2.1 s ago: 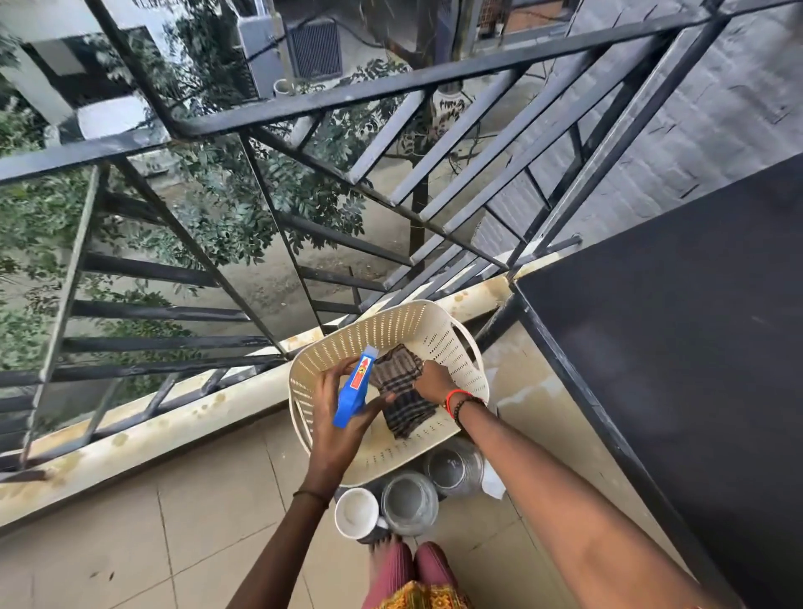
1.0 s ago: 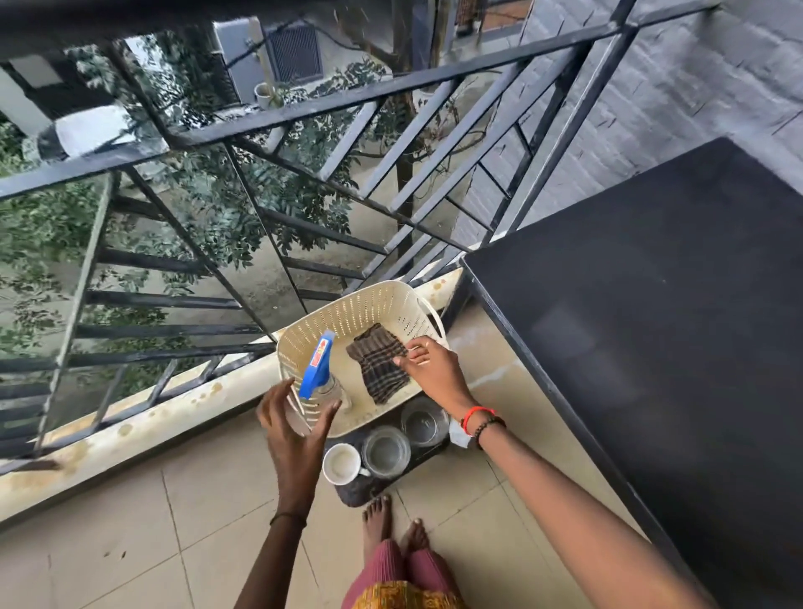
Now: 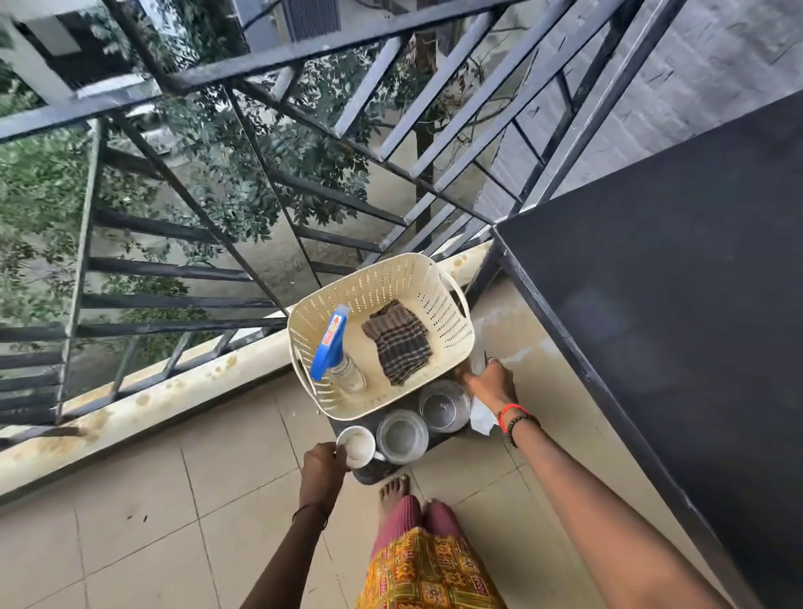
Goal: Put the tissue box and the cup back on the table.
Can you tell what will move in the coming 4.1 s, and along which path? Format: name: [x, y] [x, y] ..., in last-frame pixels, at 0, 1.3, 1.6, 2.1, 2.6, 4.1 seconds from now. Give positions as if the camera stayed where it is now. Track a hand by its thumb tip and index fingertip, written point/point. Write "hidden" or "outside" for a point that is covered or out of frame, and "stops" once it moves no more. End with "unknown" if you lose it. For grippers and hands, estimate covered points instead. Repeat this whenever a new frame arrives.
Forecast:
white mug: [356, 447] [442, 409] [564, 358] outside outside outside
wooden tissue holder with white tissues: [482, 399] [610, 446] outside outside outside outside
left hand: [340, 451]/[346, 471] [433, 409]/[399, 401] [552, 334]/[533, 340] outside outside outside
right hand: [457, 371]/[478, 374] [544, 382]/[560, 409] [700, 379]/[755, 412] outside outside outside

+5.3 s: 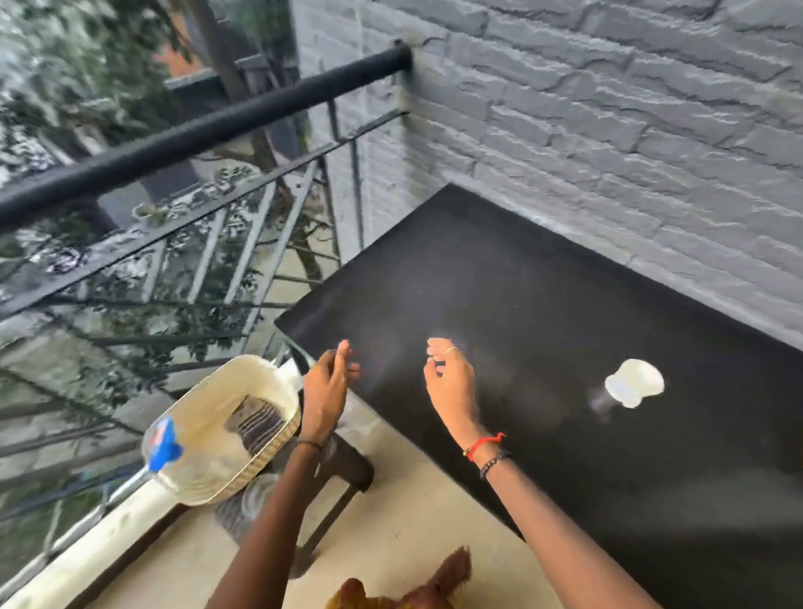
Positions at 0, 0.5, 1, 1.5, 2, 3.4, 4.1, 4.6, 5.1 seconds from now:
clear glass of water: [257, 500] [257, 500] [263, 499] [261, 498] [247, 494] [555, 289] [590, 305] [589, 306] [601, 307]
clear patterned glass: [270, 465] [270, 465] [276, 462] [278, 462] [285, 459] [727, 327] [745, 382] [741, 392] [744, 394]
left hand: [344, 344]/[356, 360] [261, 504]/[234, 506] [288, 514]/[242, 502] [286, 503]/[249, 500] [275, 512]/[234, 486] [570, 309]/[544, 268] [599, 326]/[574, 290] [594, 327]/[575, 292] [634, 275]/[597, 244]
right hand: [431, 362]/[426, 348] [310, 477]/[314, 434] [283, 491]/[299, 431] [284, 488]/[292, 437] [287, 486]/[300, 427] [685, 339]/[743, 310] [712, 384]/[759, 372] [706, 397]/[759, 384] [744, 356]/outside

